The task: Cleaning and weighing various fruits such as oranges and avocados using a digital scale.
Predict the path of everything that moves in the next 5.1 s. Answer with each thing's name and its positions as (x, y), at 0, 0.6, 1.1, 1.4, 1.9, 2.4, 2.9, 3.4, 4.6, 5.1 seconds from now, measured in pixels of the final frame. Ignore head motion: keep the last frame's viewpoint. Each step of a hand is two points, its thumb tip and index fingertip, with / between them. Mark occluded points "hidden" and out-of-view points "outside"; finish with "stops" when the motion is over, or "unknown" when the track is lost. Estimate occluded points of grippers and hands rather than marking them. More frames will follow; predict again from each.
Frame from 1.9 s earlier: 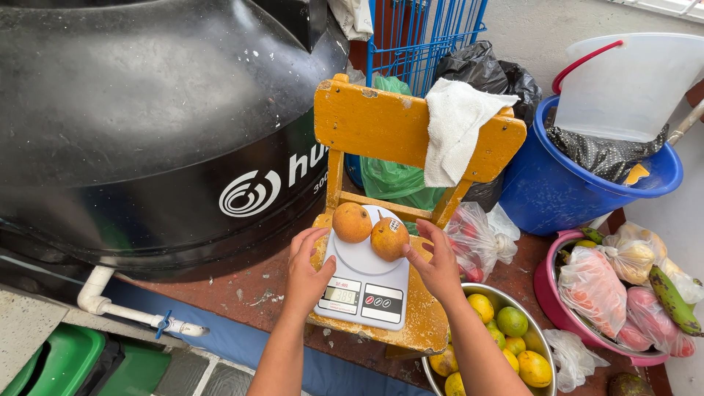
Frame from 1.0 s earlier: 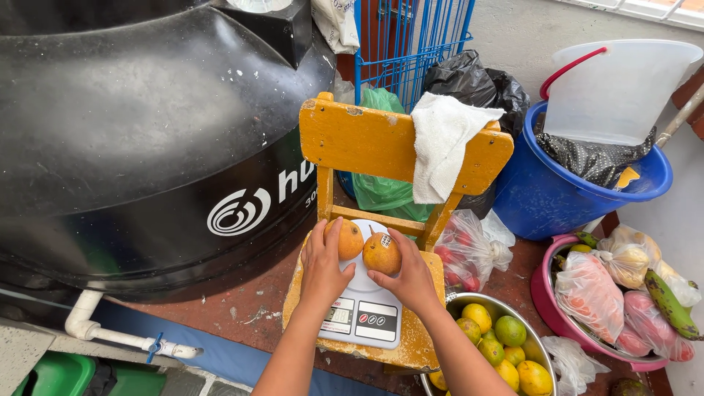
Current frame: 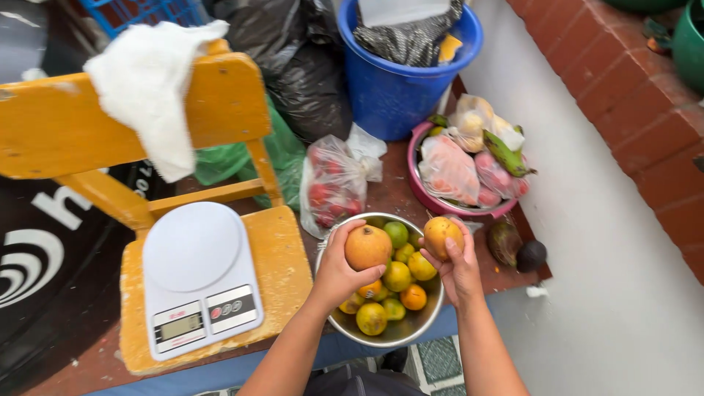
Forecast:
round tan-orange granadilla: (367, 247) (395, 307) (401, 304) (405, 313) stops
speckled orange granadilla with sticker: (442, 238) (421, 259) (404, 247) stops
small blemished mandarin: hidden (430, 223) (430, 223) (430, 223) (428, 219) (426, 216) (431, 240) (354, 257) (298, 245) (282, 256)
left hand: (383, 270)/(364, 222) (394, 325)/(403, 288) (417, 314)/(406, 277) (411, 300)/(398, 270) (382, 282)/(372, 257) (376, 284)/(367, 261) (372, 267)/(368, 242) (334, 280)/(319, 250) (262, 301)/(255, 281) (289, 292)/(282, 273)
right hand: (447, 240)/(449, 219) (422, 277)/(419, 241) (405, 264)/(398, 235) (402, 261)/(399, 231) (425, 238)/(414, 224) (421, 227)/(428, 206) (442, 218)/(424, 222) (363, 252)/(349, 234) (296, 252)/(300, 237) (291, 281)/(288, 234)

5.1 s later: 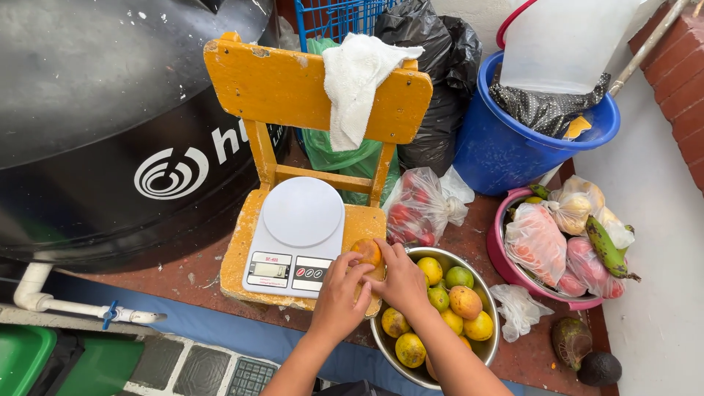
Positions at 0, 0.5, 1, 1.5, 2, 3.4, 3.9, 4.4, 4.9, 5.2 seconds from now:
speckled orange granadilla with sticker: (465, 303) (465, 303) (465, 303) (465, 303) (465, 303) (465, 303) (496, 283) stops
small blemished mandarin: (366, 254) (323, 214) (302, 207) stops
steel bowl of citrus fruit: (435, 318) (435, 318) (435, 318) (430, 323) (436, 317) (460, 303) stops
left hand: (367, 285)/(368, 267) (298, 281)/(299, 269) (373, 299)/(379, 281) (418, 312)/(406, 277) (398, 308)/(374, 303) (479, 318)/(488, 277) (476, 315)/(485, 278) (470, 301)/(478, 269) (404, 256)/(399, 257) (425, 259)/(422, 258)
right hand: (365, 279)/(377, 238) (325, 233)/(336, 204) (417, 261)/(428, 247) (477, 348)/(489, 336) (491, 319)/(495, 309) (506, 312)/(514, 282) (489, 295)/(491, 271) (488, 297)/(490, 273) (507, 308)/(511, 294) (493, 299)/(494, 289)

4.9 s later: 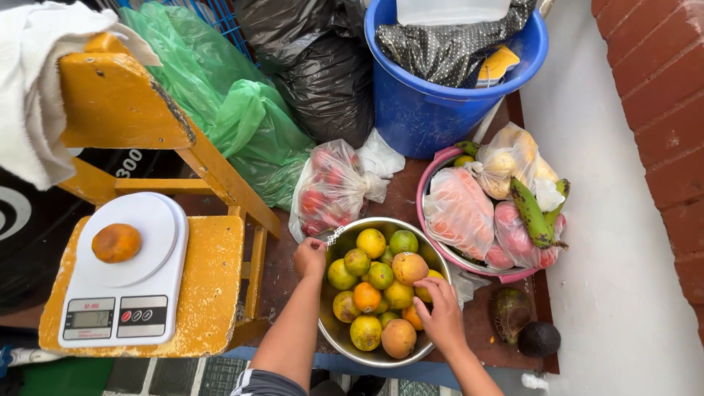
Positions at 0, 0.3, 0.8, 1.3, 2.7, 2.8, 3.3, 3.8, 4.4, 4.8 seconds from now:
small black-and-white sticker: (332, 239) (332, 236) hidden hidden (340, 276) stops
small black-and-white sticker: hidden hidden (333, 239) (333, 239) (334, 235) (331, 236) (373, 254) (369, 239) (417, 328) (404, 332)
left hand: (325, 244)/(320, 245) (340, 248)/(337, 247) (359, 270)/(355, 266) (345, 278)/(345, 276) (333, 236)/(329, 236) (333, 240)/(328, 239) (370, 256)/(369, 251) (335, 270)/(333, 258) (394, 354)/(397, 322) (398, 351)/(401, 319)
right hand: (415, 301)/(418, 284) (398, 293)/(399, 281) (366, 270)/(367, 257) (359, 263)/(359, 252) (353, 305)/(346, 293) (356, 297)/(349, 287) (376, 254)/(377, 246) (371, 240)/(375, 235) (420, 331)/(421, 326) (406, 337)/(406, 329)

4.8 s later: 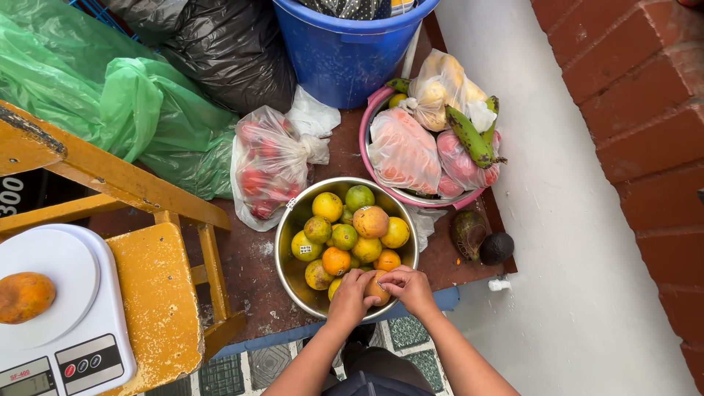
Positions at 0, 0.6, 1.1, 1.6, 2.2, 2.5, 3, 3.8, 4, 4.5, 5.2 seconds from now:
left hand: (379, 302)/(374, 272) (379, 300)/(375, 271) (377, 302)/(374, 272) (377, 300)/(374, 272) (294, 265)/(286, 256) (286, 288)/(280, 277) (279, 270)/(271, 260) (286, 241)/(282, 239) (285, 242)/(281, 240) (282, 247)/(277, 238) (279, 241)/(277, 237)
right hand: (384, 286)/(381, 279) (383, 288)/(381, 279) (384, 282)/(390, 276) (384, 279)/(390, 277) (318, 221)/(315, 216) (293, 198)/(293, 193) (298, 212)/(292, 209) (291, 235)/(287, 234) (288, 237)/(289, 235) (287, 238)/(294, 226) (280, 231)/(290, 223)

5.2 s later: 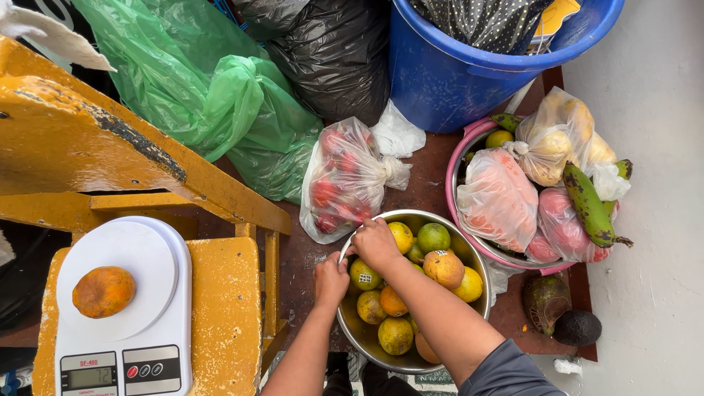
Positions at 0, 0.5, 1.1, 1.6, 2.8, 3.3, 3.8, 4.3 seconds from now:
large green-brown avocado: (546, 303) (546, 303) (546, 303) (546, 303) (552, 279) (554, 305) (518, 323) (501, 339)
small dark avocado: (577, 328) (577, 328) (577, 328) (577, 328) (577, 328) (577, 328) (564, 309) (551, 314)
left hand: (344, 261)/(342, 257) (345, 267)/(340, 251) (350, 301)/(339, 290) (375, 293)/(355, 259) (496, 325)/(500, 315) (523, 319)/(510, 296) (499, 291)/(521, 302) (460, 299)/(508, 304)
right hand: (349, 253)/(360, 247) (355, 253)/(360, 248) (473, 296)/(488, 284) (475, 316)/(491, 301) (521, 296)/(557, 266) (526, 308)/(569, 285) (543, 315)/(570, 301) (535, 322)/(560, 304)

